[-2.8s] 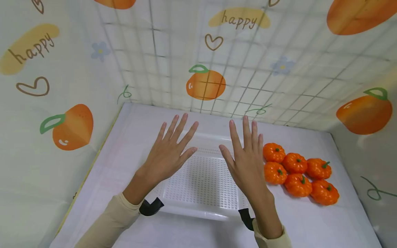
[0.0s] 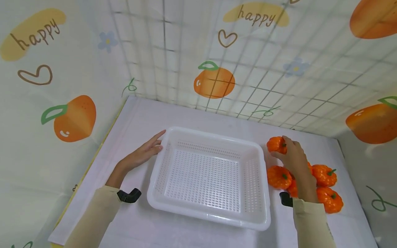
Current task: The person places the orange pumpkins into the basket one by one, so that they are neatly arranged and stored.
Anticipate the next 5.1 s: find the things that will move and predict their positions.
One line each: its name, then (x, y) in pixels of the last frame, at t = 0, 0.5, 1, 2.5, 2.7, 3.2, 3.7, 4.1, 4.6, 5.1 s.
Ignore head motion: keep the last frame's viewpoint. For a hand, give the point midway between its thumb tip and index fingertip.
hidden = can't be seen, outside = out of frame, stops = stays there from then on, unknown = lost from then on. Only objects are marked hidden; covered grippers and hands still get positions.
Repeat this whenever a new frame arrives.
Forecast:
small orange pumpkin: (277, 145) (266, 131) (239, 127) (180, 153) (180, 154) (181, 155) (184, 155) stops
right hand: (286, 144) (275, 130) (249, 127) (192, 153) (192, 154) (192, 154) (197, 146) (221, 136) (262, 135) (289, 158)

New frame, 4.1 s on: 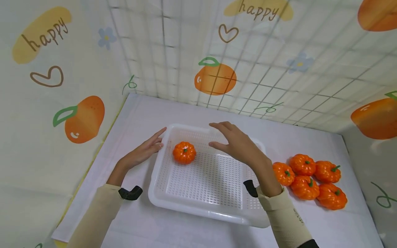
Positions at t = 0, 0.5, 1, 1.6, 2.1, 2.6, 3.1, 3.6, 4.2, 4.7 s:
small orange pumpkin: (283, 174) (283, 174) (283, 174) (279, 178) (278, 176) (288, 162) (286, 155) (269, 153) (240, 153) (214, 161)
right hand: (222, 135) (264, 133) (291, 156) (289, 169) (287, 169) (293, 159) (291, 149) (276, 146) (248, 149) (224, 160)

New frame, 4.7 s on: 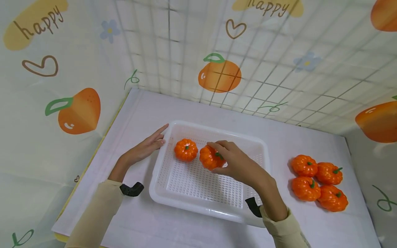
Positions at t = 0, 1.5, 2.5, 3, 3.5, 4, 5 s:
small orange pumpkin: (212, 157) (180, 179) stops
right hand: (222, 158) (191, 180) (196, 173) (215, 153) (244, 137) (283, 129) (310, 158)

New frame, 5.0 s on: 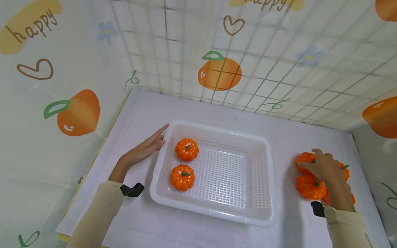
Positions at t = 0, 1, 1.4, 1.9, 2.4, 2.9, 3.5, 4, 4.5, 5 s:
small orange pumpkin: (307, 163) (306, 155) (303, 147) (295, 138) (283, 130) (270, 126) (247, 126) (230, 131) (216, 141) (211, 149)
right hand: (315, 156) (314, 152) (310, 143) (302, 135) (290, 128) (276, 124) (254, 126) (238, 133) (225, 144) (220, 151)

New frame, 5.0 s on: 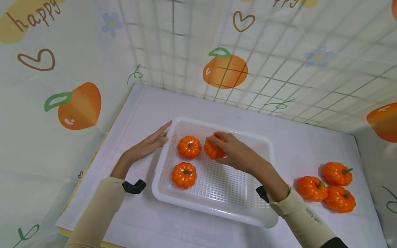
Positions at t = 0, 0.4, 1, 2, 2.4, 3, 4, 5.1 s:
right hand: (223, 150) (221, 153) (218, 155) (221, 149) (237, 140) (286, 135) (339, 149) (340, 164)

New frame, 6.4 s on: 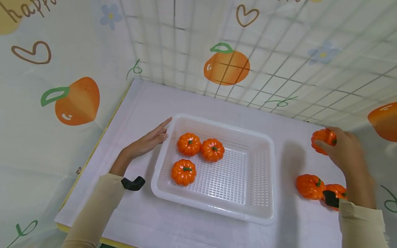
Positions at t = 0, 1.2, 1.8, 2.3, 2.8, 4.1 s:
small orange pumpkin: (324, 141) (273, 126) (233, 144) (212, 166) (209, 174) (208, 174)
right hand: (329, 135) (277, 125) (237, 149) (220, 171) (217, 178) (219, 171)

